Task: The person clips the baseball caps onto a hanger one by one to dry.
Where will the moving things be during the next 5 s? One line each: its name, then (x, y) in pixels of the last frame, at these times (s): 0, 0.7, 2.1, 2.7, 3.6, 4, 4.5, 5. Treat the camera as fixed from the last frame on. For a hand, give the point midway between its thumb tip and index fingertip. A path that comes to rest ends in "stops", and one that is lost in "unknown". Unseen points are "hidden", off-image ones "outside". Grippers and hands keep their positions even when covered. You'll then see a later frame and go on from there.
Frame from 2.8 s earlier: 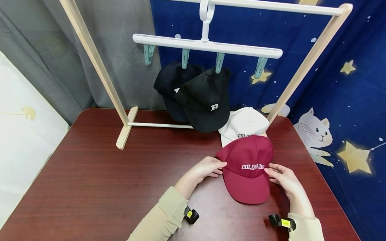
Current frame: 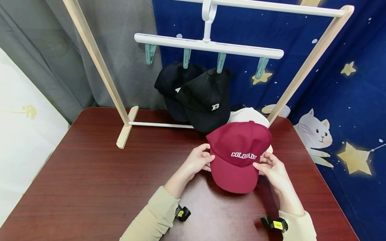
maroon Colorado baseball cap: (239, 156) (231, 151) (209, 146) (201, 143) (186, 138) (180, 136) (174, 136) (169, 132)
left hand: (211, 154) (203, 150) (181, 146) (174, 144) (159, 141) (153, 141) (147, 140) (142, 137)
right hand: (253, 160) (246, 154) (228, 148) (222, 143) (209, 136) (202, 137) (196, 136) (191, 133)

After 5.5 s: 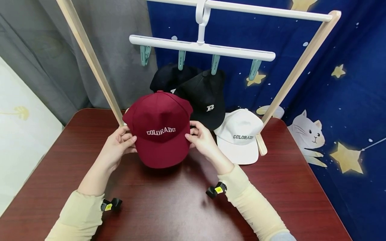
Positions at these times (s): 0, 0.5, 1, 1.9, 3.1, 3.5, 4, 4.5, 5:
maroon Colorado baseball cap: (159, 129) (154, 126) (151, 124) (148, 115) (147, 108) (148, 109) (149, 108) stops
left hand: (132, 134) (128, 132) (125, 130) (123, 123) (124, 118) (124, 118) (123, 118) (123, 114) (121, 110)
right hand: (182, 130) (177, 127) (172, 124) (168, 116) (165, 110) stops

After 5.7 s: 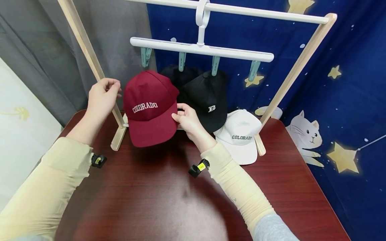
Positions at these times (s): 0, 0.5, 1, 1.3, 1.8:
left hand: (115, 82) (121, 66) (131, 55) (134, 52) (139, 51)

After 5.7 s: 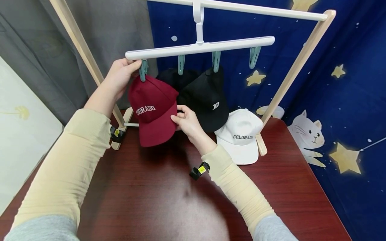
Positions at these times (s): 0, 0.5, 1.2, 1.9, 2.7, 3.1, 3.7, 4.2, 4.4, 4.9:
left hand: (140, 61) (141, 63) (139, 65) (134, 74) (144, 87) (151, 93) (165, 106) (180, 118) (184, 120) (191, 125)
right hand: (167, 112) (167, 117) (167, 125) (170, 134) (181, 133) (187, 132) (202, 128) (219, 125) (226, 125) (239, 127)

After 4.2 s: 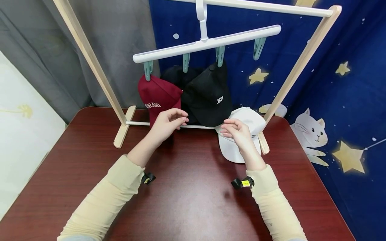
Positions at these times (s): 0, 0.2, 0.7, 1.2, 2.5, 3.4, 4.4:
left hand: (182, 117) (187, 119) (193, 123) (198, 127) (209, 138) (214, 140) (216, 141)
right hand: (221, 124) (228, 124) (242, 126) (254, 130) (262, 141) (262, 143) (260, 144)

